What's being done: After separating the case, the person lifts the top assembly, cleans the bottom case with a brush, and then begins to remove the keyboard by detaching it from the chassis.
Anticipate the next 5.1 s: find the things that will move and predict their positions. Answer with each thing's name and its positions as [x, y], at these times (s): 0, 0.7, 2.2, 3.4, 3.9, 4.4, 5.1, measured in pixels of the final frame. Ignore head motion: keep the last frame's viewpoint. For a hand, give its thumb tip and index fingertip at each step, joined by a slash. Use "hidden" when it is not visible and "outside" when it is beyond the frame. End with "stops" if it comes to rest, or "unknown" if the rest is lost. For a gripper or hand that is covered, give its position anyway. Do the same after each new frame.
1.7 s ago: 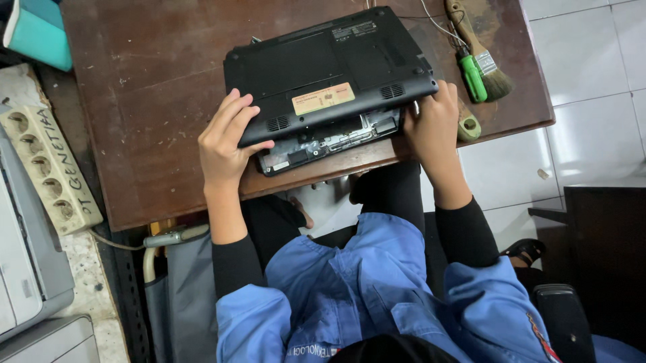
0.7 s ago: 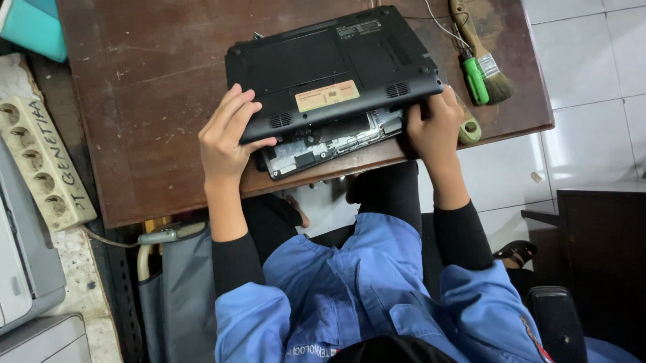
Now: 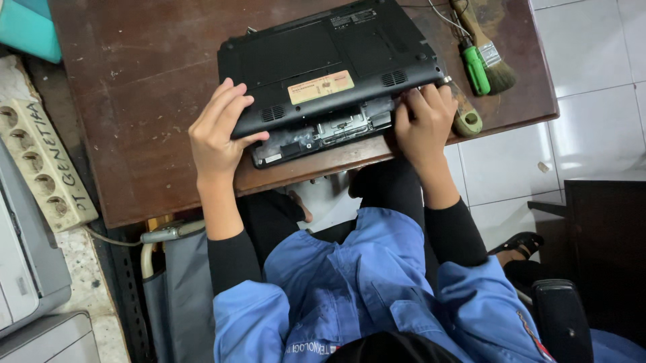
right hand: [405, 101]/[406, 104] [426, 99]/[421, 94] [403, 108]/[410, 103] [432, 101]/[433, 109] [418, 98]/[406, 101] [397, 105]/[404, 106] [400, 105]/[402, 104]

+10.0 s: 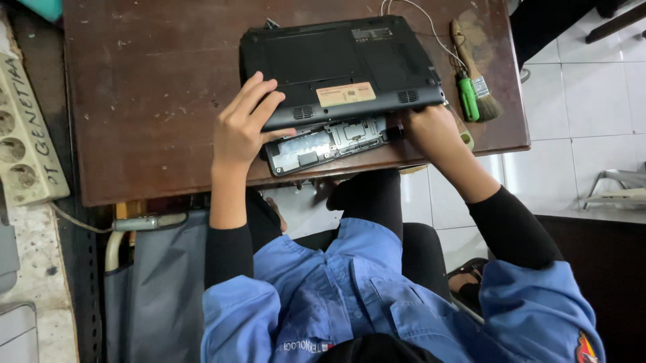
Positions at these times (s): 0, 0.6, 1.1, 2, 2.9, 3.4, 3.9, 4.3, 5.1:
black laptop base with green motherboard: [340, 74] [337, 72] [339, 72] [339, 72] [341, 69] [348, 69] [349, 63] [351, 64] [346, 69]
left hand: [303, 131]/[283, 102] [303, 132]/[284, 101] [303, 133]/[284, 101] [305, 134]/[284, 104] [302, 133]/[283, 101] [301, 133]/[281, 101] [389, 157]/[397, 152] [391, 110]/[409, 101] [398, 115]/[404, 110]
right hand: [409, 128]/[408, 124] [411, 127]/[412, 123] [407, 126]/[407, 126] [413, 133]/[411, 131] [412, 127]/[411, 124] [441, 111]/[463, 68] [433, 98]/[433, 73] [432, 97]/[433, 74] [425, 100]/[429, 80]

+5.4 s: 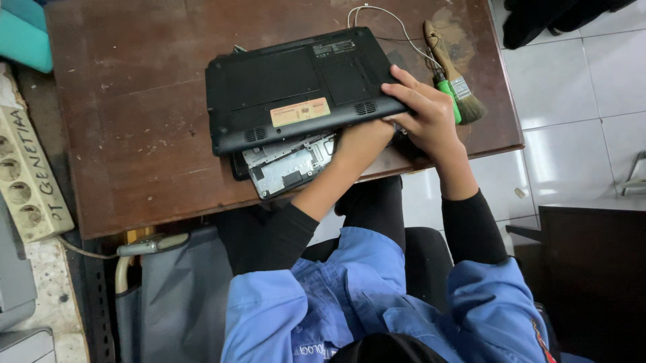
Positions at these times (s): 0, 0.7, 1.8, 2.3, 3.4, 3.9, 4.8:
black laptop base with green motherboard: [301, 90] [300, 89] [303, 88] [304, 87] [277, 6] outside outside
laptop palmrest panel with silver underside: [306, 154] [303, 156] [301, 154] [319, 148] [309, 124] [311, 113] [303, 115]
left hand: [379, 127]/[385, 130] [383, 123]/[393, 107] [376, 134]/[378, 127] [258, 164]/[190, 123] [274, 194]/[212, 133] [273, 181]/[245, 140] [263, 179]/[232, 165]
right hand: [387, 112]/[387, 93] [385, 116]/[386, 94] [387, 112]/[388, 90] [389, 112]/[390, 85] outside outside outside

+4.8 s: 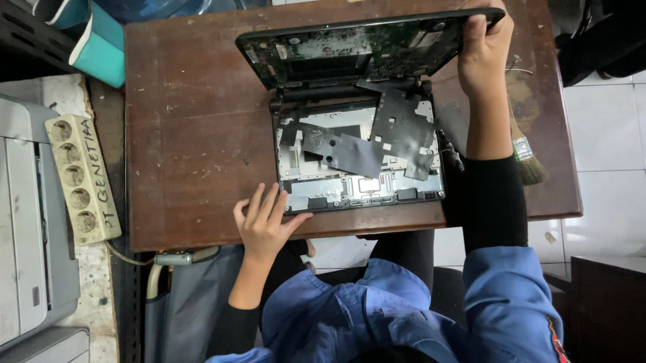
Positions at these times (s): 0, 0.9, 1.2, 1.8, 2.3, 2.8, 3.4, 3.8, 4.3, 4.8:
black insulating sheet with cutouts: [371, 146] [379, 135] [379, 144] [382, 139] [368, 145] [371, 155] stops
left hand: [313, 216]/[286, 200] [308, 107]/[321, 105] [296, 134]/[317, 139] [341, 165]/[374, 142] [423, 175]/[412, 162] [435, 184]/[417, 167] [416, 196]/[413, 167] [408, 177]/[428, 169] [419, 194]/[421, 175] [418, 168]/[430, 168]
right hand: [479, 22]/[462, 26] [476, 22]/[459, 25] [475, 21]/[463, 29] [473, 20]/[465, 32] [471, 24]/[463, 37] [469, 23]/[463, 38] [468, 26]/[467, 45] [467, 28]/[472, 48] [466, 29]/[462, 47] [464, 29]/[467, 52]

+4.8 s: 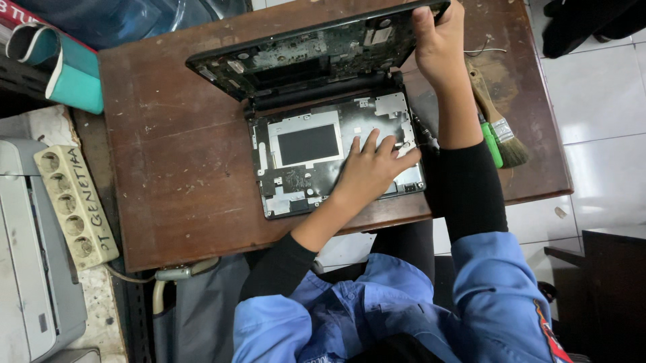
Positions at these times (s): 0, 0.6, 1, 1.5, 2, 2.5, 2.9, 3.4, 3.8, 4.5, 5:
black laptop base with green motherboard: [318, 53] [319, 54] [319, 54] [319, 54] [319, 54] [319, 52] [317, 49] [316, 48] [312, 35] [307, 18] [314, 34]
left hand: [396, 160]/[408, 159] [391, 188]/[416, 186] [405, 190]/[407, 195] [410, 192]/[416, 158] [388, 177]/[403, 164] [312, 182]/[316, 164] [303, 188]/[302, 165] [224, 89]/[236, 78] [225, 80]/[231, 75] [236, 65]/[235, 54] [242, 71]/[237, 64]
right hand: [420, 15]/[429, 37] [419, 15]/[426, 34] [419, 16]/[430, 38] [421, 14]/[425, 33] [421, 15]/[431, 37] [423, 10]/[427, 25] [425, 2]/[420, 9] outside/[413, 14] outside [393, 1]/outside [397, 17]/[384, 2]

